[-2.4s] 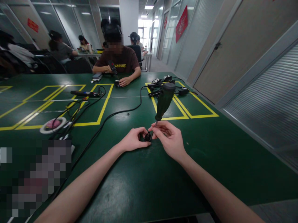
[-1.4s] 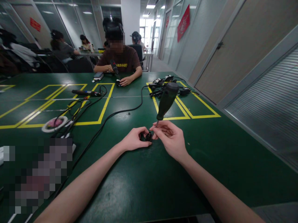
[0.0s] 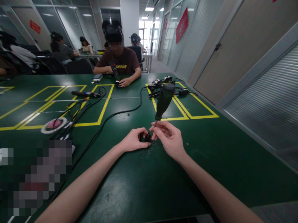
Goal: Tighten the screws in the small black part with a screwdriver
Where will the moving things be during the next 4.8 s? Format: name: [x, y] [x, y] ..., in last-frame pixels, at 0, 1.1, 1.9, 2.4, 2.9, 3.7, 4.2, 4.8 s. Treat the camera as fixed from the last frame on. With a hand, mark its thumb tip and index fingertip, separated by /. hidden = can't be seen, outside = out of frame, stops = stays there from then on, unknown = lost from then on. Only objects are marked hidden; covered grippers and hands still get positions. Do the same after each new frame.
black and green screwdriver: [162, 107] [169, 107] [172, 108] [170, 108] [168, 110] [163, 109] stops

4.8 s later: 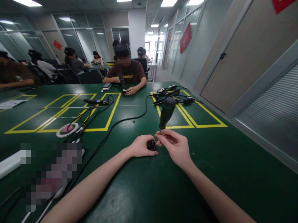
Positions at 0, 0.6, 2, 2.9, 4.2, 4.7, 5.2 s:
black and green screwdriver: [165, 118] [168, 118] [167, 117] [167, 118] [170, 118] stops
right hand: [156, 136]/[157, 136] [156, 137]/[158, 133] [157, 136]/[158, 135] [156, 135]/[159, 134] [158, 135]/[160, 135] [159, 134]/[161, 131] [159, 134]/[160, 132]

